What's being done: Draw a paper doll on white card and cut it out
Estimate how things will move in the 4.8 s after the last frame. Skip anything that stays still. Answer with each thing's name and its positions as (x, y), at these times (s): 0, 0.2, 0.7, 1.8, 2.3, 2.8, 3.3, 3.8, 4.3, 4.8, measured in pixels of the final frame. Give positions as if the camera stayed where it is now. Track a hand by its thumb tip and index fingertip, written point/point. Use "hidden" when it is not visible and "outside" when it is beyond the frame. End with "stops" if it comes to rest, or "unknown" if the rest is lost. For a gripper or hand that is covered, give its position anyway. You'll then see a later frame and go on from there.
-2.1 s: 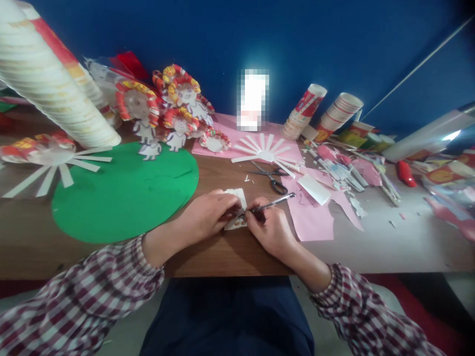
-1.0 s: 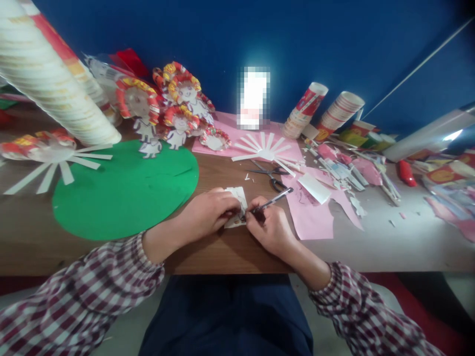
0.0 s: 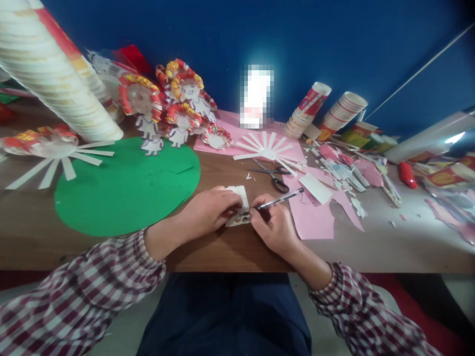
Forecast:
left hand: (231, 211)/(237, 211) (232, 211)/(239, 214) (233, 214)/(238, 218) stops

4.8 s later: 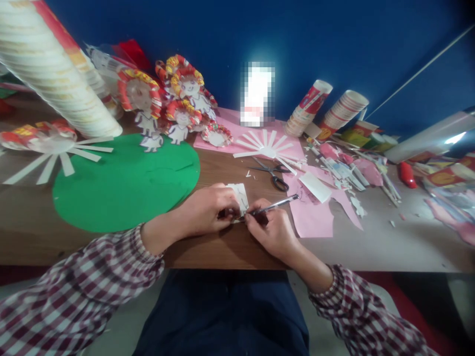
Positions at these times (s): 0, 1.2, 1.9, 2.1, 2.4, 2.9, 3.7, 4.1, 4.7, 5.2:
black and clear ballpoint pen: (270, 207) (272, 206) (267, 209) (268, 209) (269, 208) (272, 205) (279, 199) (283, 197) (285, 198) (278, 201)
left hand: (231, 215)/(238, 216) (231, 213)/(237, 214) (231, 214)/(237, 214) (232, 213)/(237, 215) (231, 213)/(237, 215) (231, 215)/(236, 216) (234, 209)/(240, 201) (239, 206)/(239, 201) (236, 203)/(245, 204) (234, 204)/(245, 205)
right hand: (248, 216)/(247, 217) (249, 214)/(249, 215) (246, 217)/(245, 216) (246, 218)/(245, 216) (247, 218)/(247, 217) (249, 217)/(248, 216) (258, 205)/(258, 208) (262, 203)/(263, 205) (265, 203)/(265, 204) (254, 208)/(254, 209)

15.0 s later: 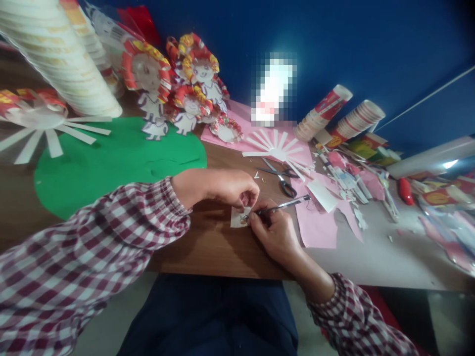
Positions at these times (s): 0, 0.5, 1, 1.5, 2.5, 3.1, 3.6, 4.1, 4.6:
black and clear ballpoint pen: (278, 208) (277, 208) (276, 208) (276, 208) (277, 207) (285, 203) (282, 208) (276, 210) (278, 218)
right hand: (252, 214)/(252, 215) (251, 215)/(252, 216) (251, 216)/(250, 218) (251, 218)/(251, 218) (251, 218)/(252, 218) (264, 210)/(264, 213) (257, 212)/(254, 213) (251, 216)/(249, 214) (251, 218)/(252, 217)

